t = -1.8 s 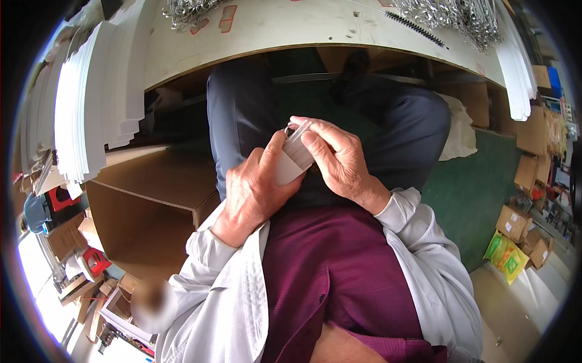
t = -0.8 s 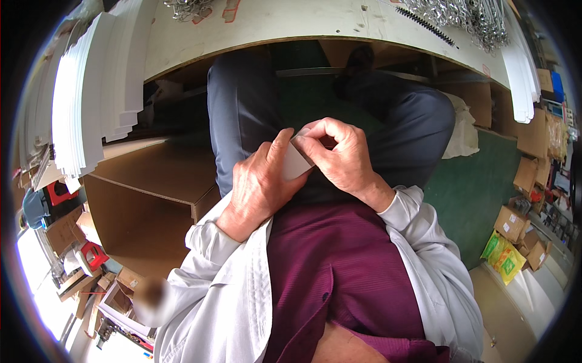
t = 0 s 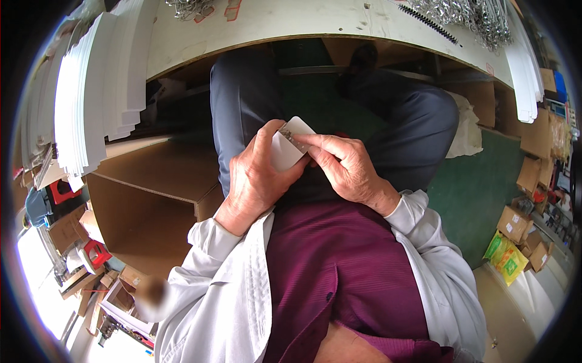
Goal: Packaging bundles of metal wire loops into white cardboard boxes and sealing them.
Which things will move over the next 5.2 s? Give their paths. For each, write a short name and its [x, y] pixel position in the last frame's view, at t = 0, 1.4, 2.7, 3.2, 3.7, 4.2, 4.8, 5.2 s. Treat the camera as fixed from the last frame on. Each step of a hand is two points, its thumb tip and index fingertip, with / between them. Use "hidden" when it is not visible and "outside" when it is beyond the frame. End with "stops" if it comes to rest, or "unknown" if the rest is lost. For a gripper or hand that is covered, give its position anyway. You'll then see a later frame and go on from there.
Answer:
left hand: [299, 159]/[282, 120] [295, 155]/[273, 127] [301, 162]/[296, 131] [304, 161]/[290, 129] [305, 159]/[286, 126] stops
right hand: [308, 150]/[297, 138] [286, 144]/[288, 133] [313, 123]/[304, 142] [311, 129]/[302, 141] [307, 137]/[295, 135] [304, 154]/[293, 138] [299, 144]/[299, 141] [300, 139]/[300, 144]

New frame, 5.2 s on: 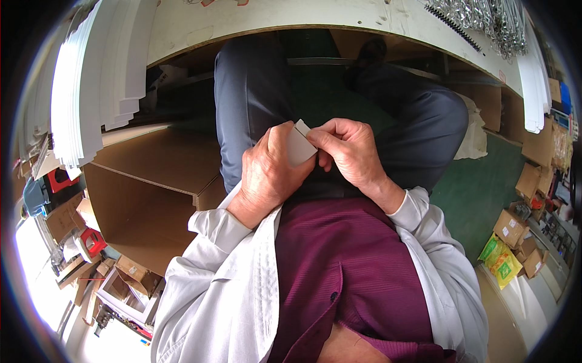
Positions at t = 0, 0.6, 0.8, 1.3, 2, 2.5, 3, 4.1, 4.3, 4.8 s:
long white cardboard box: [300, 146] [294, 144] [294, 140] [300, 140] [279, 151] [287, 152] [208, 150] [94, 62] [97, 60] [101, 51]
left hand: [310, 153]/[290, 121] [305, 150]/[286, 122] [299, 147]/[284, 119] [303, 148]/[288, 125] [288, 152]/[270, 130] [297, 151]/[276, 127] [222, 182]/[207, 175] [99, 143]/[88, 141] [102, 136]/[90, 138] [108, 130]/[100, 135]
right hand: [309, 133]/[308, 139] [299, 152]/[297, 123] [299, 154]/[298, 120] [301, 150]/[296, 118] [288, 157]/[276, 124] [293, 151]/[280, 125] [312, 75]/[303, 58] [315, 19]/[314, 17] stops

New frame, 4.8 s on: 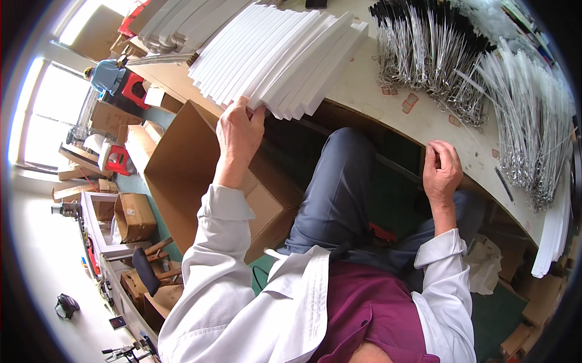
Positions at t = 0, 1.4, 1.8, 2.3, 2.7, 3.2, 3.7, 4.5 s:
long white cardboard box: [281, 56] [425, 163] [425, 183] [411, 187] [386, 199] [376, 216] [368, 224] [363, 242]
left hand: [259, 107]/[248, 103] [322, 181]/[323, 163] [354, 212]/[360, 171] [343, 211]/[357, 185] [338, 217]/[328, 215] [328, 233]/[317, 231] [323, 241]/[315, 236] [348, 263]/[353, 240]
right hand: [432, 146]/[432, 144] [458, 154]/[450, 132] [416, 189]/[427, 157] [426, 190]/[426, 153] [425, 190]/[407, 185] [407, 208]/[395, 201] [395, 222]/[386, 209] [368, 242]/[357, 233]

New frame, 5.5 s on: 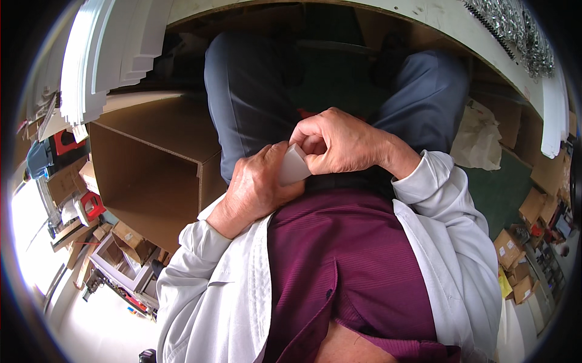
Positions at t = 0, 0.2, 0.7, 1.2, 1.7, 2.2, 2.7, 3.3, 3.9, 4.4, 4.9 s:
long white cardboard box: [289, 169] [290, 169] [290, 167] [285, 162] [217, 137] [186, 106] [210, 116] [219, 130] [222, 130] [217, 126] [208, 126]
left hand: [297, 178]/[289, 144] [297, 178]/[289, 143] [297, 178]/[289, 141] [294, 171]/[282, 135] [243, 112]/[218, 100] [90, 59]/[115, 48] [103, 95]/[124, 89] [151, 108]/[175, 99] [157, 112]/[169, 96] [149, 110]/[157, 94] [139, 112]/[145, 95]
right hand: [310, 164]/[300, 157] [311, 164]/[301, 156] [311, 162]/[307, 156] [305, 150]/[292, 141] [303, 124]/[296, 116] [293, 144]/[276, 112] [306, 158]/[284, 124] [294, 155]/[278, 130] [303, 133]/[283, 118] [305, 126]/[285, 114] [303, 123]/[284, 115]

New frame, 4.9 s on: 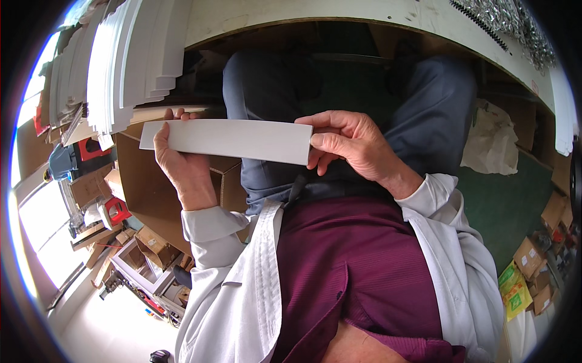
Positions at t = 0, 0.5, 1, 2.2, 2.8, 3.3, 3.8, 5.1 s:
long white cardboard box: [229, 139] [154, 130] [168, 123] [280, 95] [333, 104] [293, 111] [286, 125] [263, 174]
left hand: [165, 124]/[170, 109] [98, 129]/[101, 109] [110, 124]/[137, 91] [231, 178]/[262, 45] [354, 157]/[331, 71] [319, 124]/[302, 81] [306, 137]/[296, 99] [324, 179]/[321, 146]
right hand: [313, 135]/[297, 128] [317, 115]/[308, 120] [329, 114]/[330, 93] [319, 127]/[320, 100] [310, 134]/[313, 88] [402, 153]/[368, 61] [370, 116]/[354, 85] [346, 165]/[329, 151]

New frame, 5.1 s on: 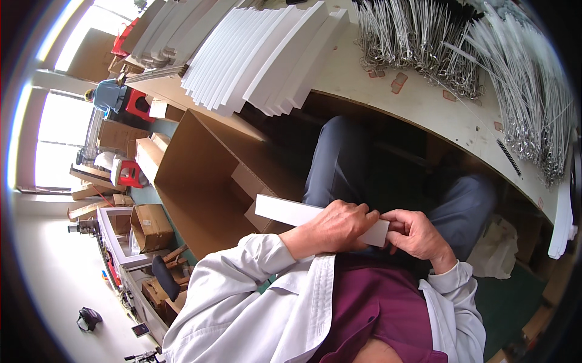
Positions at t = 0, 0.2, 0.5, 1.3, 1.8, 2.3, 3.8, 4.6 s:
long white cardboard box: [318, 219] [316, 226] [315, 229] [326, 234] [342, 230] [333, 229] [309, 214] [321, 215]
left hand: [364, 241]/[373, 214] [363, 245]/[369, 219] [362, 246]/[370, 221] [352, 245]/[364, 219] [347, 242]/[359, 211] [332, 245]/[344, 204] [313, 227]/[320, 200] [324, 226]/[337, 194]
right hand: [386, 235]/[377, 221] [382, 236]/[373, 224] [381, 239]/[374, 229] [388, 235]/[377, 232] [373, 232]/[370, 228] [369, 223]/[358, 230] [341, 210]/[333, 216] [353, 207]/[351, 203]

